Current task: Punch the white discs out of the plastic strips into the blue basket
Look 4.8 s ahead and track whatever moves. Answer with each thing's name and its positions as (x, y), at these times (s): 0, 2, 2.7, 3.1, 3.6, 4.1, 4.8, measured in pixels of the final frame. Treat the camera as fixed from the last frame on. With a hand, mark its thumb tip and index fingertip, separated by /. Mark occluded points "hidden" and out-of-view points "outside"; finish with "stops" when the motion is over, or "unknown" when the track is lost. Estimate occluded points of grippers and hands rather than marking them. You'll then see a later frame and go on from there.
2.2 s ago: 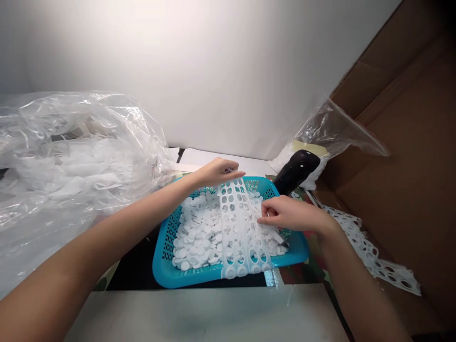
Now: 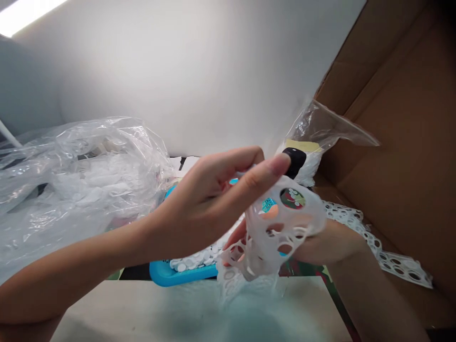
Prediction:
white perforated plastic strip with discs: (267, 233) hidden hidden outside outside (242, 295) (238, 263)
blue plastic basket: (210, 242) (210, 242) (227, 221) (227, 215) (225, 232) (230, 246) (226, 241)

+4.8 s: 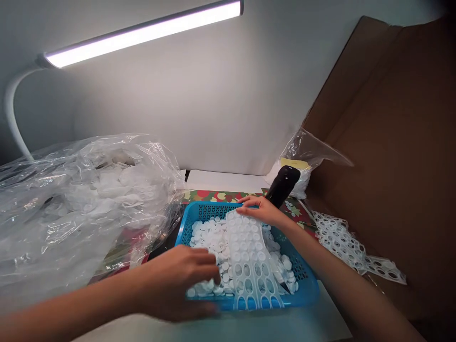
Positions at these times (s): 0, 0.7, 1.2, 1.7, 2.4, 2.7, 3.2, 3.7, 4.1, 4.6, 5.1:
white perforated plastic strip with discs: (251, 266) (248, 252) (250, 241) (251, 240) (247, 239) (246, 238) (246, 237) (245, 239) stops
white pen-like tool with dark tip: (276, 270) (276, 270) hidden hidden (276, 232) (284, 178) (253, 187) (251, 190) (250, 191) (250, 188) (259, 183)
left hand: (212, 313)/(215, 295) (244, 215)/(238, 211) (249, 207)/(243, 210) (258, 204)/(252, 208) (252, 198)/(246, 203) (252, 199)/(246, 203) (244, 202)/(242, 203) (245, 199)/(243, 204) stops
right hand: (239, 209)/(241, 214) (244, 203)/(252, 211) (256, 211)/(253, 207) (262, 206)/(261, 200) (270, 220)/(276, 230) (280, 184)/(274, 186) (248, 197)/(243, 200) (246, 200)/(241, 201) (243, 201)/(238, 202) (243, 195)/(244, 205) (254, 189)/(247, 194)

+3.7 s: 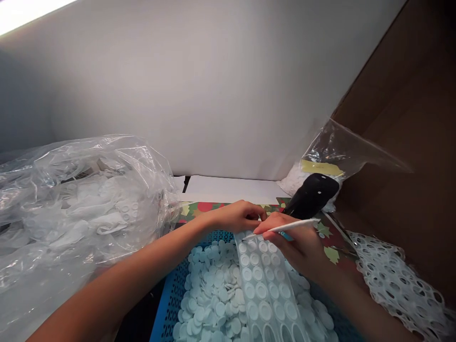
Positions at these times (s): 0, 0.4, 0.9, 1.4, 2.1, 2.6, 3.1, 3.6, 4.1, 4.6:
white pen-like tool with dark tip: (281, 229) (280, 233) (277, 223) (297, 220) (273, 228) (306, 214) (304, 217) (302, 219) (322, 207) (298, 218)
right hand: (268, 236)/(260, 239) (264, 238)/(256, 240) (263, 226)/(263, 239) (281, 219)/(268, 223) (263, 230)/(257, 235) (289, 214)/(277, 220) (286, 217)/(274, 223) (284, 219)/(274, 224) (307, 207)/(292, 217) (282, 218)/(274, 226)

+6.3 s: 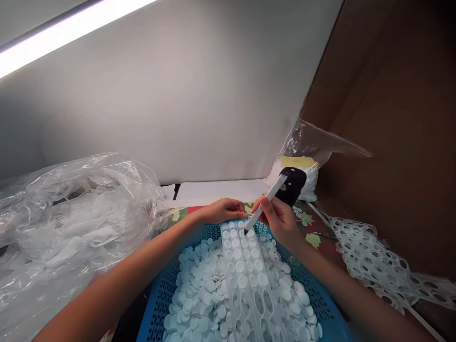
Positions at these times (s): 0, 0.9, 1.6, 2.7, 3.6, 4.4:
white pen-like tool with dark tip: (265, 203) (271, 201) (252, 219) (257, 215) (251, 222) (251, 223)
right hand: (264, 200)/(256, 213) (266, 203)/(254, 210) (246, 227)/(242, 233) (255, 214)/(242, 223) (247, 224)/(240, 234) (246, 226)/(240, 234)

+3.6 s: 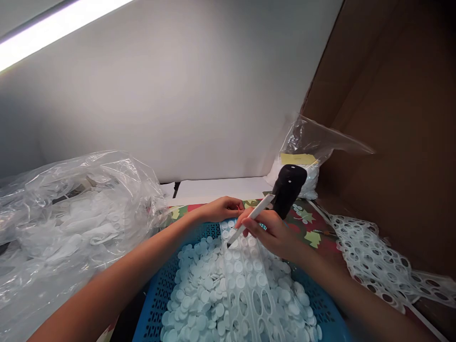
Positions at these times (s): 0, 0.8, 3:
left hand: (246, 215)/(245, 219) (246, 214)/(243, 220) (245, 217)/(230, 221)
right hand: (245, 222)/(238, 232) (245, 224)/(239, 233) (245, 228)/(248, 236)

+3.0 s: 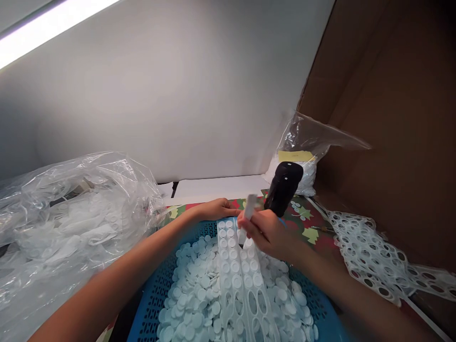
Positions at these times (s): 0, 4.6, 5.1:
white perforated plastic strip with discs: (242, 280) hidden (251, 286)
white pen-like tool with dark tip: (247, 219) (246, 222) (228, 234)
right hand: (241, 226)/(244, 234) (243, 223)/(238, 233) (230, 247)/(243, 252)

